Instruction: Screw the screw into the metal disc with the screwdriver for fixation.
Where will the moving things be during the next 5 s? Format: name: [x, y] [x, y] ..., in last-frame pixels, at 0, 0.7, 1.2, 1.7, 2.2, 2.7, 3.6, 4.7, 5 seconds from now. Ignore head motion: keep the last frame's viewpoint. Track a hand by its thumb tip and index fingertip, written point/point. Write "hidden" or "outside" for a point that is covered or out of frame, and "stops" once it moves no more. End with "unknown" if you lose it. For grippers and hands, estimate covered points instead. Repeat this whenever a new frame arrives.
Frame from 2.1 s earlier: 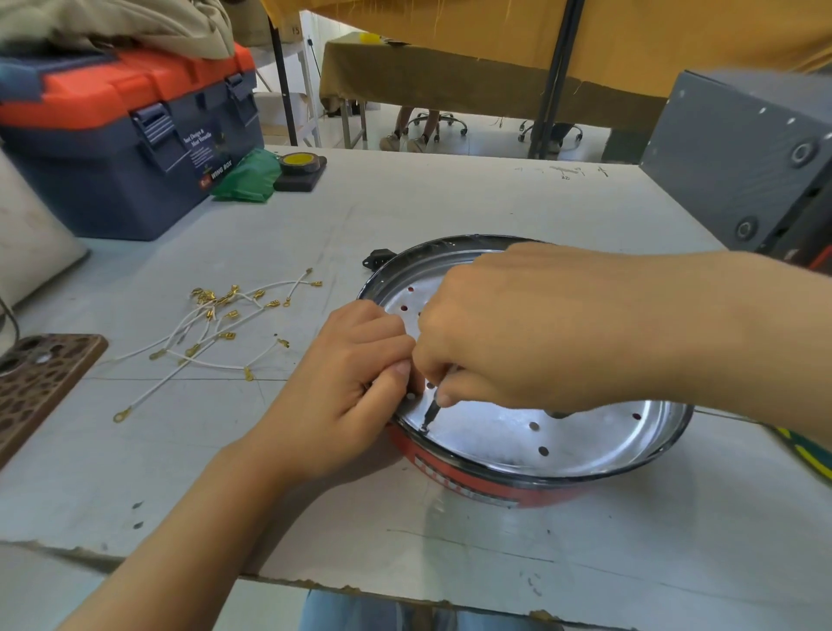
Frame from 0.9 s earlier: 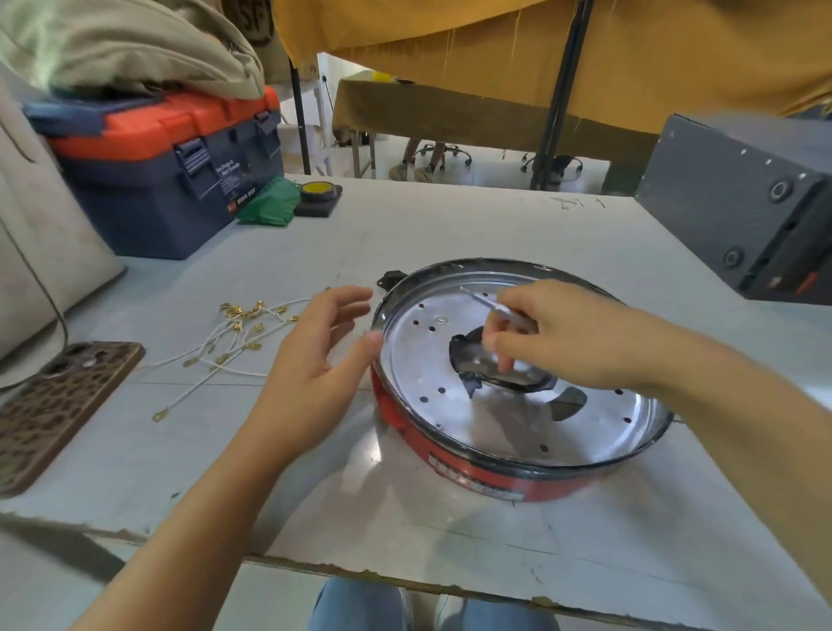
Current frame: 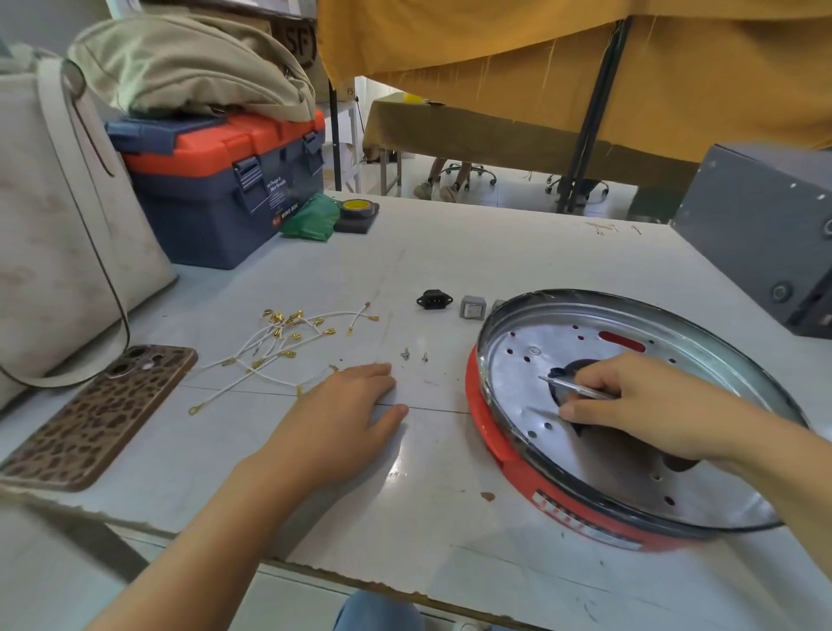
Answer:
perforated metal disc on red cooker base: [630, 414] [631, 410] [615, 408] [578, 405] [546, 399] [549, 400] [567, 404] [583, 410] [563, 403]
slim silver screwdriver: [581, 389] [577, 387] [569, 385] [514, 376] [516, 332] [599, 377] [587, 388] [622, 337] [629, 363]
small silver screw: [424, 356] [424, 356] hidden hidden hidden hidden [561, 390] [589, 367] hidden
left hand: [404, 398]/[387, 391] [398, 343]/[405, 349] [429, 344]/[434, 342] [415, 320]/[423, 322] [467, 327]/[486, 328] [557, 394]/[568, 406] [558, 398]/[562, 402] [599, 372]/[571, 349] [663, 568]/[633, 442]
right hand: [554, 404]/[602, 423] [550, 403]/[584, 423] [540, 402]/[578, 422] [494, 393]/[529, 405] [493, 345]/[516, 370] [573, 398]/[573, 403] [573, 412]/[567, 417] [577, 368]/[586, 370] [607, 382]/[608, 384]

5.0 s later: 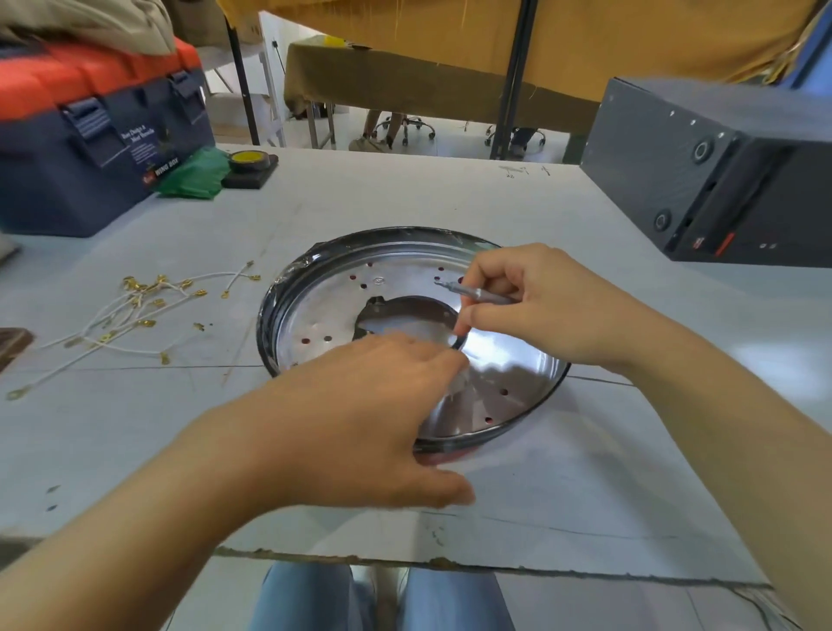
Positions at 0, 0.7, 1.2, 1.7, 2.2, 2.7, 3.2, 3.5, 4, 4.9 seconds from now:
perforated metal disc on red cooker base: [413, 341] [402, 335] [391, 352] stops
slim silver screwdriver: [481, 294] [474, 322] [431, 329] [429, 338] [433, 329] [436, 327] [426, 329] [427, 325] [428, 322] [415, 274]
left hand: [484, 488]/[478, 372] [464, 439]/[459, 361] [367, 466]/[404, 395] [387, 465]/[391, 403] [383, 460]/[397, 405] [387, 462]/[402, 400] [384, 473]/[396, 402] [388, 470]/[395, 402] [393, 478]/[412, 396] [376, 316]/[400, 311]
right hand: [462, 316]/[461, 318] [452, 337]/[459, 337] [409, 350]/[412, 347] [411, 353]/[415, 353] [414, 345]/[419, 346] [415, 344]/[417, 345] [407, 343]/[412, 343] [410, 341]/[415, 339] [412, 339]/[410, 343] [387, 303]/[390, 308]

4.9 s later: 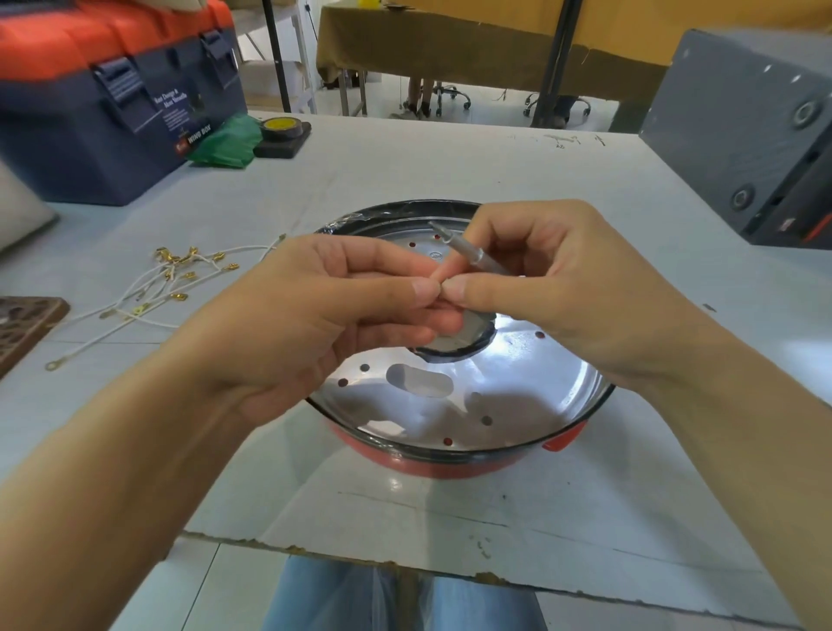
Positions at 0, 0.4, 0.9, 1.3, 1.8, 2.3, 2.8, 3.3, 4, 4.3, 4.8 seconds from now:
slim silver screwdriver: [473, 254] [491, 277] [465, 318] [466, 317] [467, 316] [467, 317] [467, 317] [466, 316] [467, 316] [467, 317] [534, 269]
small silver screw: [438, 286] [427, 325] [449, 423] [449, 427] [450, 433] [452, 439] hidden hidden hidden [457, 442] [448, 439]
left hand: [428, 302]/[453, 296] [425, 334]/[435, 319] [458, 420]/[465, 428] [465, 427]/[469, 425] [466, 427]/[469, 428] [464, 431]/[476, 428] [471, 433]/[468, 442] [471, 431]/[467, 426] [467, 433]/[468, 425] [467, 434]/[466, 433] [450, 442]/[465, 438]
right hand: [440, 286]/[442, 292] [448, 308]/[441, 303] [442, 346]/[454, 359] [441, 349]/[442, 355] [442, 346]/[440, 353] [443, 346]/[441, 353] [443, 346]/[442, 355] [444, 346]/[443, 353] [443, 347]/[441, 354] [442, 347]/[443, 354] [514, 256]/[463, 252]

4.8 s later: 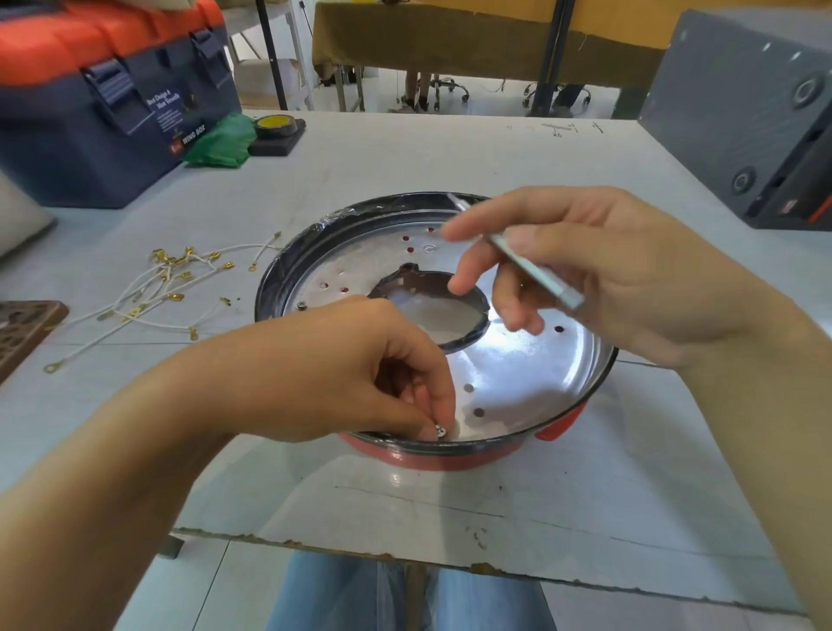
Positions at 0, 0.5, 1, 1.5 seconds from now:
slim silver screwdriver: [523, 258] [490, 274] [475, 332] [476, 339]
right hand: [503, 245]/[450, 242] [459, 285]/[446, 328] [454, 367]/[452, 378] [454, 375]/[445, 392]

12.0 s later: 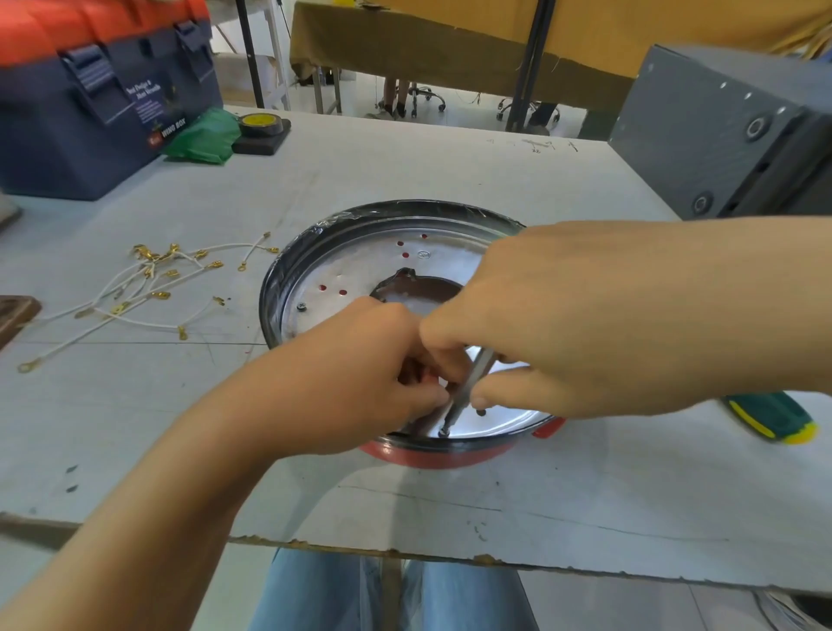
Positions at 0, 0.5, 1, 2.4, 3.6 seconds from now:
perforated metal disc on red cooker base: [422, 329] [423, 328] [424, 329] [479, 336] [465, 320]
slim silver screwdriver: hidden hidden [460, 389] [470, 315] [440, 303]
small silver screw: hidden hidden hidden [291, 292] [272, 287]
left hand: [446, 383]/[435, 410] [450, 388]/[428, 404] [458, 379]/[452, 418] [251, 326]/[265, 312] [267, 278]/[273, 283]

